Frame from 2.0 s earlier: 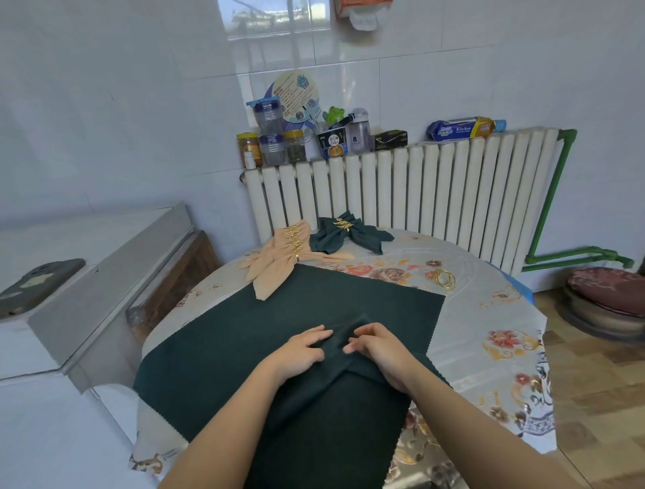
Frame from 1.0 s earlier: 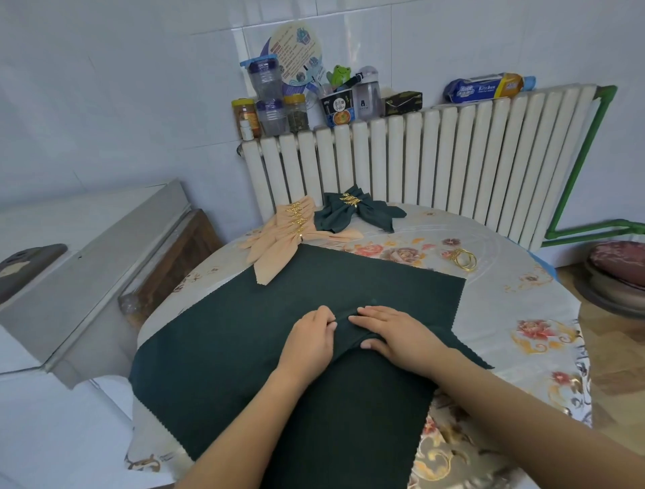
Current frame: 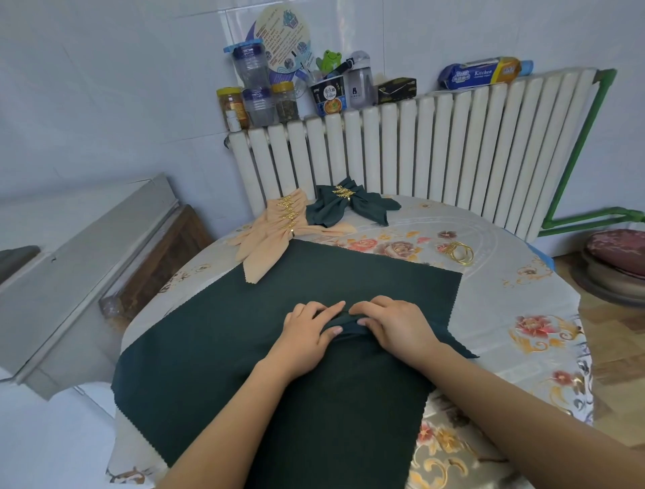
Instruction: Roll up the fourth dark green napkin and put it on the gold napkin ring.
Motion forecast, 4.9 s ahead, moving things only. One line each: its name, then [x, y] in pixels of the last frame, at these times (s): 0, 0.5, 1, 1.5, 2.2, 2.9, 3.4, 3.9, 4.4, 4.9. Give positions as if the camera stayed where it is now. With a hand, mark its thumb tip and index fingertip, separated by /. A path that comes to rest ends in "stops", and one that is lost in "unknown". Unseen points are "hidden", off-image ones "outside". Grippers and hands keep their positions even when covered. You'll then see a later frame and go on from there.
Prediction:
dark green napkin: [348, 324] [353, 325] [352, 321] [352, 317] [371, 294] [371, 285] [351, 276] [355, 272] [355, 270] [365, 278]
gold leaf napkin ring: [460, 253] [460, 253] [460, 253] [460, 253] [460, 253] [459, 252] [442, 263] [441, 261] [448, 255] [435, 276]
left hand: [337, 322]/[342, 297] [344, 316]/[352, 296] [347, 320]/[349, 301] [348, 313]/[350, 303] [358, 287]/[359, 277] [358, 284]/[358, 274] [335, 283]/[335, 274] [339, 278]/[338, 267] [339, 277]/[338, 266] [347, 284]/[351, 269]
right hand: [361, 315]/[350, 310] [358, 315]/[353, 320] [355, 324]/[348, 319] [358, 322]/[353, 317] [385, 284]/[383, 272] [455, 250]/[471, 247] [430, 268]/[439, 268] [429, 269]/[435, 264] [433, 265]/[435, 255] [422, 287]/[422, 261]

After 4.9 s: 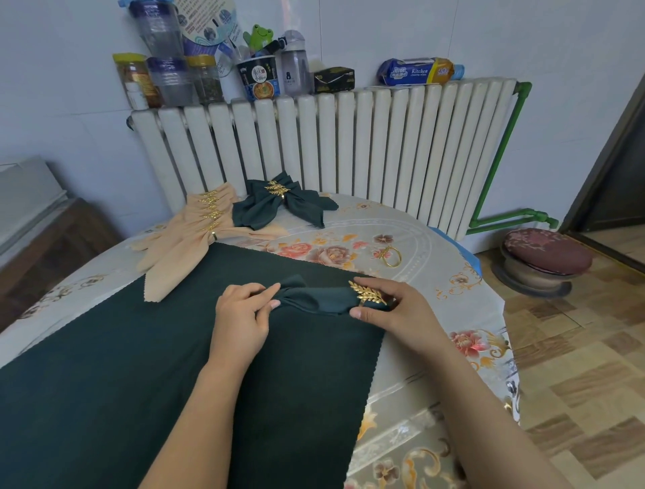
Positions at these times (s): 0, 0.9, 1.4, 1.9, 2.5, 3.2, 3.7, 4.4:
dark green napkin: [290, 295] [305, 303] [301, 297] [309, 299] [322, 305] [324, 316] [329, 321] [328, 336]
gold leaf napkin ring: [367, 293] [346, 312] [340, 304] [346, 302] [345, 305] [344, 310] [344, 316] [337, 320]
left hand: [271, 302]/[275, 284] [284, 306]/[290, 293] [283, 304]/[287, 289] [290, 305]/[295, 290] [304, 313]/[309, 299] [309, 319]/[317, 300] [328, 329]/[322, 286] [322, 315]/[339, 318]
right hand: [352, 307]/[354, 275] [336, 330]/[339, 295] [337, 318]/[335, 291] [331, 315]/[346, 287] [330, 318]/[342, 288] [325, 323]/[338, 288] [327, 332]/[330, 305] [329, 337]/[333, 312]

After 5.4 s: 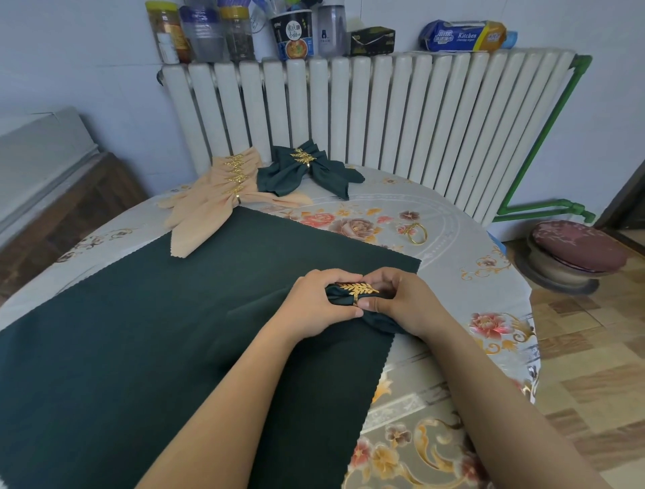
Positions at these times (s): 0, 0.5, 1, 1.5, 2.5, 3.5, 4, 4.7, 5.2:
dark green napkin: [345, 296] [351, 298] [340, 295] [316, 304] [313, 316] [309, 307] [325, 307] [325, 306] [317, 313]
gold leaf napkin ring: [358, 289] [338, 288] [332, 287] [321, 291] [319, 303] [320, 293] [316, 297] [307, 301] [311, 294]
left hand: [363, 307]/[367, 273] [346, 303]/[351, 270] [324, 288]/[314, 263] [308, 294]/[304, 297] [329, 326]/[310, 302] [317, 317]/[306, 282] [331, 308]/[317, 277] [326, 307]/[314, 262] [320, 291]/[321, 268]
right hand: [357, 302]/[359, 285] [361, 294]/[362, 282] [359, 292]/[355, 261] [322, 298]/[315, 280] [321, 310]/[311, 288] [322, 298]/[314, 283] [332, 291]/[335, 251] [337, 283]/[341, 266] [329, 328]/[331, 327]

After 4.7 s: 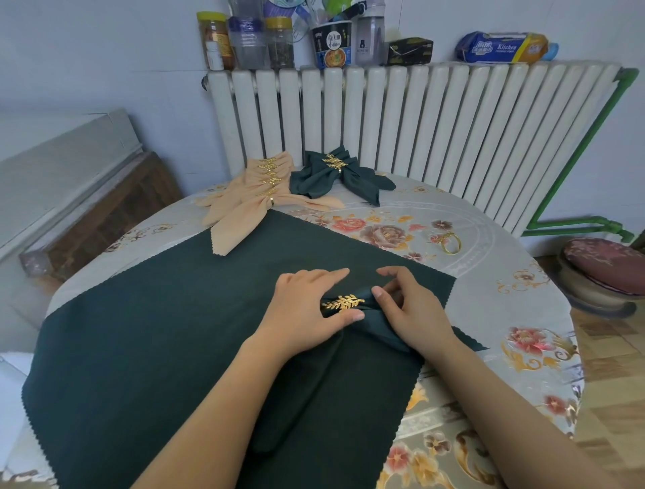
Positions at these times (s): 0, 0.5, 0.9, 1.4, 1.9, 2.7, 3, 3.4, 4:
dark green napkin: [361, 310] [353, 315] [355, 308] [358, 313] [353, 323] [353, 242] [345, 170] [338, 171] [341, 176]
gold leaf napkin ring: [344, 302] [346, 296] [348, 292] [351, 297] [347, 306] [354, 225] [351, 155] [342, 159] [342, 164]
left hand: [363, 310]/[351, 265] [356, 294]/[357, 271] [339, 283]/[352, 269] [343, 293]/[359, 275] [350, 306]/[363, 276] [320, 214]/[305, 213] [322, 151]/[318, 153] [328, 171]/[319, 156] [325, 170]/[316, 156]
right hand: [373, 287]/[376, 271] [366, 331]/[369, 329] [318, 394]/[302, 369] [315, 376]/[304, 382] [379, 351]/[348, 342] [384, 221]/[382, 222] [380, 159]/[385, 154] [357, 167]/[364, 157] [359, 179]/[368, 157]

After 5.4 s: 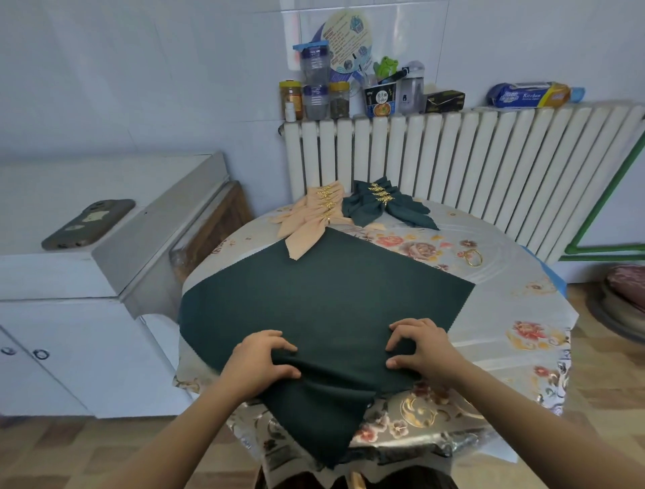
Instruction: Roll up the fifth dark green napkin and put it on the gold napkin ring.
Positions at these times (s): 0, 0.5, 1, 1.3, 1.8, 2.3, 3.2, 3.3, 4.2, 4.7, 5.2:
dark green napkin: [328, 323] [351, 327] [377, 347] [378, 342] [379, 340] [377, 337] [353, 310] [352, 307] [353, 299] [368, 318] [367, 311]
peach napkin bow with gold ring: [313, 231] [313, 231] [313, 231] [313, 231] [313, 231] [313, 231] [329, 232] [329, 232] [323, 211] [314, 214] [314, 214]
left hand: [301, 370]/[299, 347] [309, 344]/[306, 353] [345, 304]/[338, 303] [361, 336]/[366, 319] [359, 291]/[356, 291] [358, 276]/[350, 279] [334, 229]/[311, 222] [336, 232]/[319, 221] [317, 215]/[315, 196] [362, 268]/[350, 260] [359, 259]/[352, 251]
right hand: [383, 363]/[386, 349] [426, 345]/[434, 349] [442, 315]/[444, 309] [395, 354]/[390, 335] [399, 282]/[405, 290] [396, 275]/[395, 268] [346, 241]/[341, 234] [343, 237]/[339, 230] [347, 243]/[342, 233] [378, 262]/[382, 259] [374, 260]/[384, 262]

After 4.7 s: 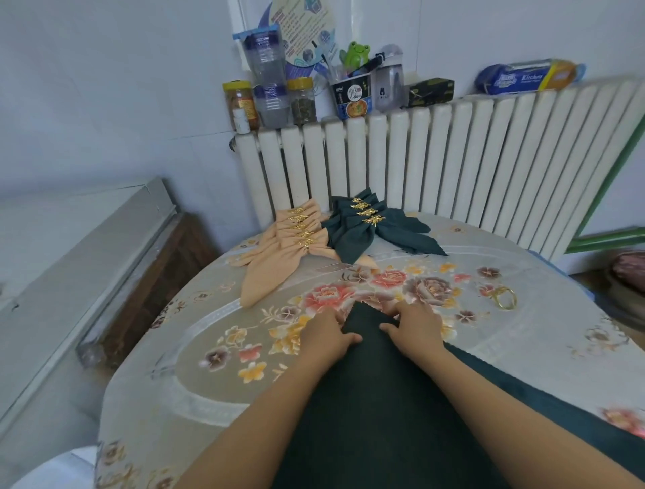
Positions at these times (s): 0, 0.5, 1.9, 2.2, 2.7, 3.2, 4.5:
dark green napkin: [378, 408] [376, 398] [380, 409] [381, 420] [383, 439] [390, 439] [398, 457]
left hand: [361, 333]/[343, 320] [354, 319]/[344, 307] [369, 337]/[359, 323] [361, 342]/[361, 336] [346, 354]/[362, 354] [372, 359]/[360, 343] [375, 399]/[371, 387]
right hand: [380, 320]/[385, 312] [374, 318]/[389, 321] [366, 327]/[368, 315] [378, 337]/[379, 329] [385, 351]/[383, 348] [385, 349]/[388, 337] [414, 393]/[412, 383]

